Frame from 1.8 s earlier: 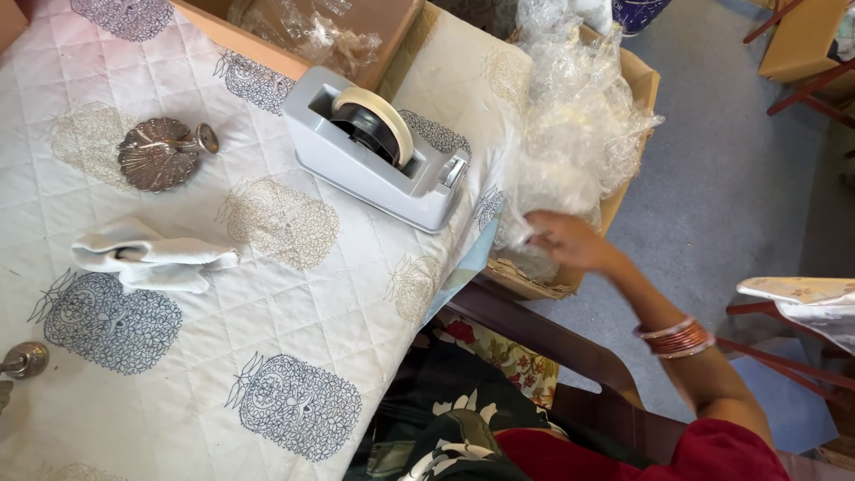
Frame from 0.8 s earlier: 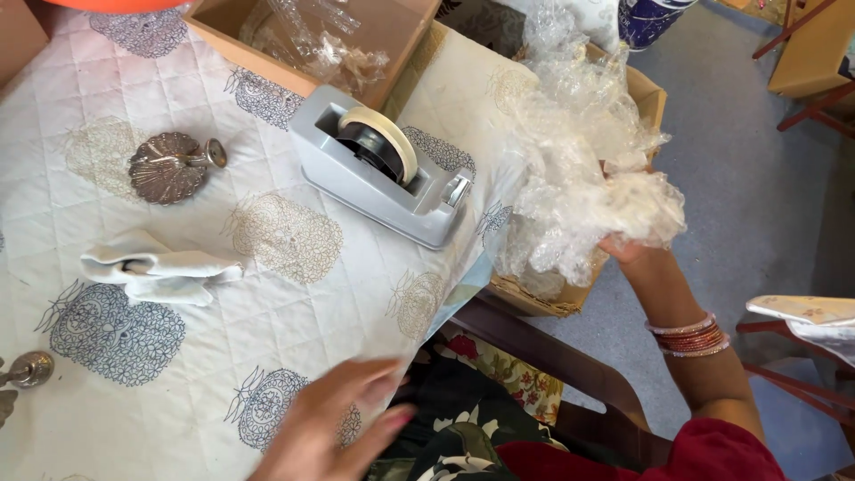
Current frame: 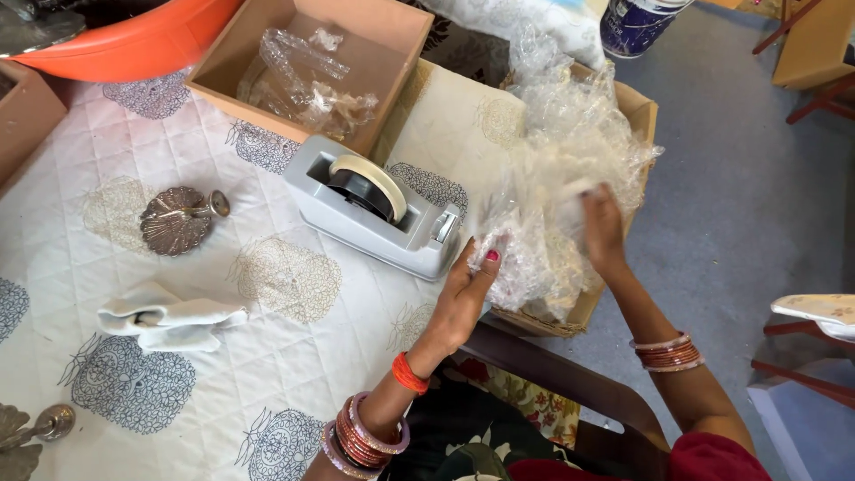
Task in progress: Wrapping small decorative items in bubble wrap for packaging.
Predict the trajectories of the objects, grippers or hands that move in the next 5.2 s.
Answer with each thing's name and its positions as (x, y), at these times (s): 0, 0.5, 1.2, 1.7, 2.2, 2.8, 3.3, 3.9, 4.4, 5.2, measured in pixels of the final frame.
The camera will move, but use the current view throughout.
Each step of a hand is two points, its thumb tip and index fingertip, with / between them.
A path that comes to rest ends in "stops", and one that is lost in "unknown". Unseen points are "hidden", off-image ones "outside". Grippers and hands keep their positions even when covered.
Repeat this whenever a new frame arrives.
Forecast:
long crumpled bubble wrap piece: (514, 254) (488, 249) (438, 237) (385, 230) (318, 230) (442, 230) (552, 146) (571, 166) (572, 186) (576, 156)
crumpled bundle of plastic wrap: (577, 200) (580, 190) (580, 190) (580, 190) (580, 190) (580, 190) hidden hidden hidden (646, 292)
left hand: (494, 255)/(495, 235) (465, 249)/(488, 239) (369, 229)/(398, 211) (270, 217)/(323, 177) (159, 223)/(217, 207) (358, 255)/(391, 246) (554, 240)/(611, 179) (545, 220)/(575, 180) (534, 223)/(552, 194) (547, 215)/(540, 174)
right hand: (587, 199)/(572, 193) (556, 278)/(592, 210) (554, 241)/(567, 204) (555, 237)/(560, 194) (550, 232)/(542, 213) (572, 216)/(570, 190) (612, 146)/(611, 120) (549, 299)/(537, 260) (524, 282)/(507, 274) (558, 247)/(551, 228)

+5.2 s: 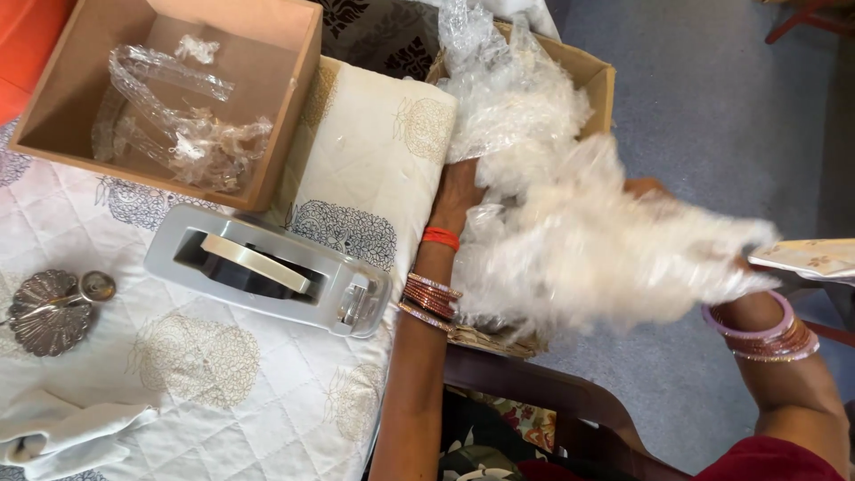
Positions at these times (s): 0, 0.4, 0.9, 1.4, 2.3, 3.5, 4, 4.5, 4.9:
small bubble wrap sheet: hidden hidden hidden (512, 146) (475, 162) outside outside outside outside
crumpled bundle of plastic wrap: (608, 254) (532, 154) (509, 145) (505, 129) (454, 100) hidden hidden hidden hidden
left hand: (497, 187)/(481, 145) (481, 262)/(481, 262) (481, 286)/(503, 263) (495, 244)/(507, 201) (448, 192)/(437, 199) outside outside outside outside
right hand: (515, 219)/(504, 200) (600, 228)/(586, 195) (565, 179)/(551, 122) (571, 156)/(570, 115) (501, 177)/(506, 121) outside outside outside outside

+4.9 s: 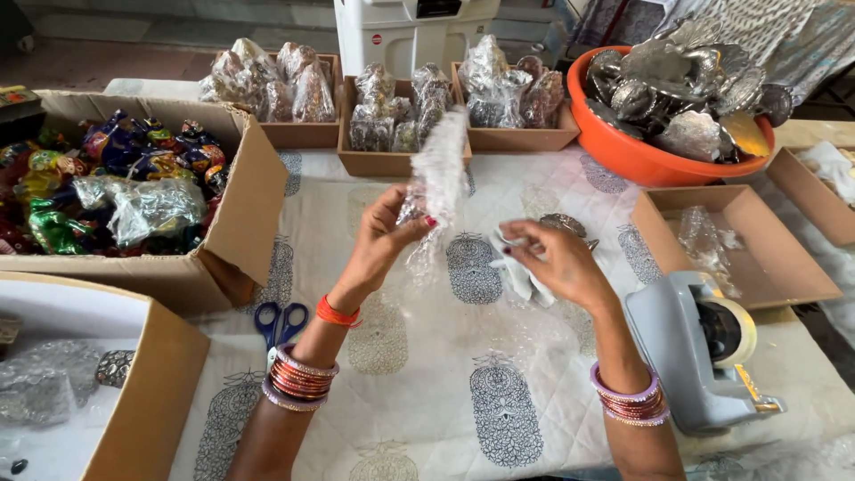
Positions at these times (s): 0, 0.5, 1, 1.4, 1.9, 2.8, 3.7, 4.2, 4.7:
small bubble wrap sheet: (436, 187) (485, 190) (472, 207) (464, 218) (417, 202) (419, 191) (405, 195) (394, 211) (408, 236)
left hand: (432, 224)/(430, 199) (446, 225)/(427, 219) (413, 205)/(411, 201) (445, 224)/(408, 178) (401, 206)/(394, 192) (395, 205)/(388, 199) (382, 194)/(382, 183) (352, 179)/(355, 174) (374, 202)/(372, 188)
right hand: (511, 259)/(504, 235) (510, 205)/(509, 187) (497, 205)/(507, 183) (446, 241)/(457, 194) (462, 231)/(489, 182) (498, 214)/(511, 187) (437, 265)/(444, 233) (477, 236)/(474, 217) (464, 248)/(470, 211)

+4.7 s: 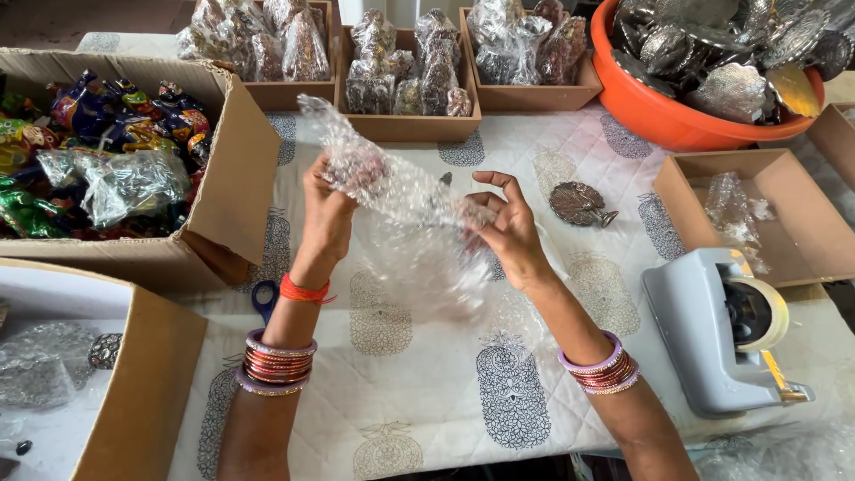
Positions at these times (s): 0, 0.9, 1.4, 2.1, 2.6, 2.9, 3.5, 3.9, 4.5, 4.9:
leaf-shaped metal dish with stem: (433, 208) (433, 208) (433, 208) (429, 230) (432, 230) (432, 230) (432, 230) (432, 230) (435, 228) (426, 226)
small bubble wrap sheet: (407, 207) (449, 226) (436, 197) (441, 200) (437, 187) (434, 223) (439, 242) (441, 248) (453, 244) (446, 239)
left hand: (370, 168)/(367, 153) (394, 173)/(386, 157) (413, 221)/(397, 197) (413, 240)/(409, 207) (393, 227)/(381, 213) (390, 227)/(390, 207) (379, 266)/(374, 233) (411, 228)/(400, 190) (424, 246)/(423, 219) (417, 241)/(418, 233)
right hand: (469, 220)/(477, 178) (509, 176)/(488, 187) (473, 148)/(469, 165) (481, 201)/(473, 213) (486, 193)/(472, 192) (479, 188)/(468, 190) (495, 179)/(493, 175) (497, 200)/(515, 172) (461, 244)/(482, 180) (460, 240)/(487, 179)

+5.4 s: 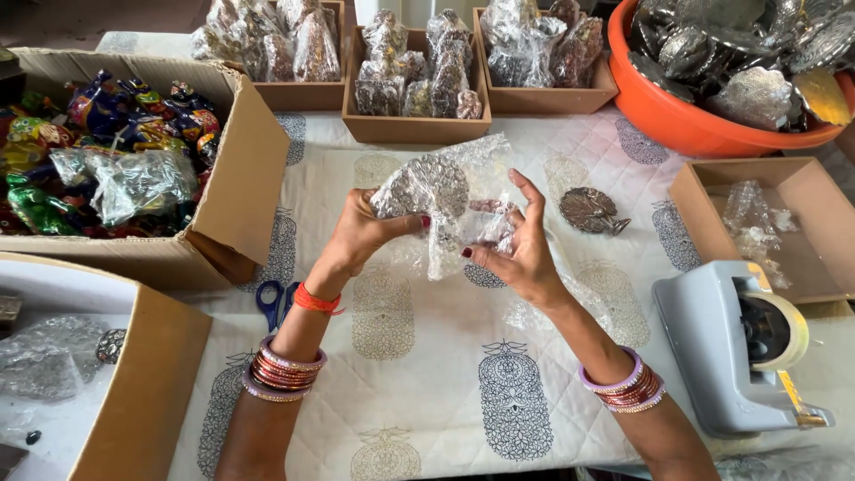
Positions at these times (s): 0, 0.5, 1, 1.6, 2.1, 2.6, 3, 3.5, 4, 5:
leaf-shaped metal dish with stem: (425, 194) (423, 183) (444, 191) (454, 188) (466, 187) (464, 183) (455, 180) (460, 183) (493, 179) (502, 173)
small bubble wrap sheet: (448, 200) (441, 197) (454, 205) (468, 200) (480, 196) (483, 186) (476, 182) (475, 185) (496, 185) (505, 178)
left hand: (421, 223)/(421, 205) (412, 205)/(418, 191) (434, 220)/(435, 200) (444, 236)/(442, 193) (459, 244)/(456, 195) (471, 243)/(456, 197) (460, 234)/(448, 195) (470, 241)/(456, 200) (474, 240)/(467, 213) (473, 240)/(468, 245)
right hand: (474, 251)/(520, 171) (532, 234)/(545, 163) (484, 246)/(523, 175) (492, 232)/(527, 175) (483, 243)/(548, 171) (489, 236)/(547, 181) (487, 248)/(543, 184) (487, 237)/(508, 227) (491, 231)/(503, 232) (493, 223)/(503, 229)

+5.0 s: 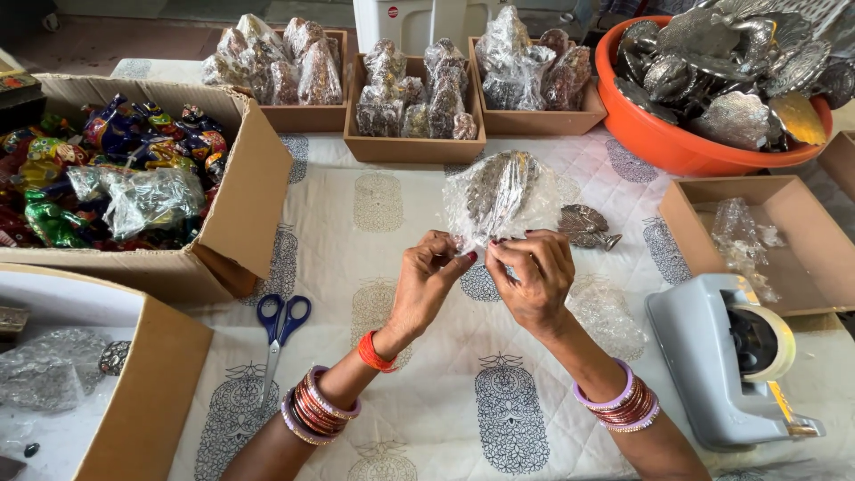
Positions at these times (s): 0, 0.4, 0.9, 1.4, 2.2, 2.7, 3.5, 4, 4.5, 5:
leaf-shaped metal dish with stem: (497, 194) (497, 191) (490, 196) (499, 198) (495, 200) (488, 202) (463, 211) (448, 201) (446, 202) (461, 203)
small bubble wrap sheet: (500, 199) (498, 197) (494, 202) (499, 203) (496, 204) (491, 205) (471, 214) (455, 204) (461, 207) (473, 210)
left hand: (471, 259)/(465, 263) (467, 257)/(470, 252) (461, 250)/(458, 233) (480, 269)/(463, 236) (466, 254)/(467, 249) (461, 249)/(456, 232) (451, 250)/(450, 245) (447, 245)/(438, 240) (453, 245)/(446, 248) (456, 248)/(455, 246)
right hand: (489, 242)/(498, 247) (489, 244)/(498, 248) (483, 251)/(487, 253) (483, 253)/(488, 254) (479, 258)/(489, 263) (479, 257)/(483, 255) (473, 260)/(467, 258) (467, 284)/(474, 263) (518, 243)/(548, 193) (525, 231)/(529, 221)

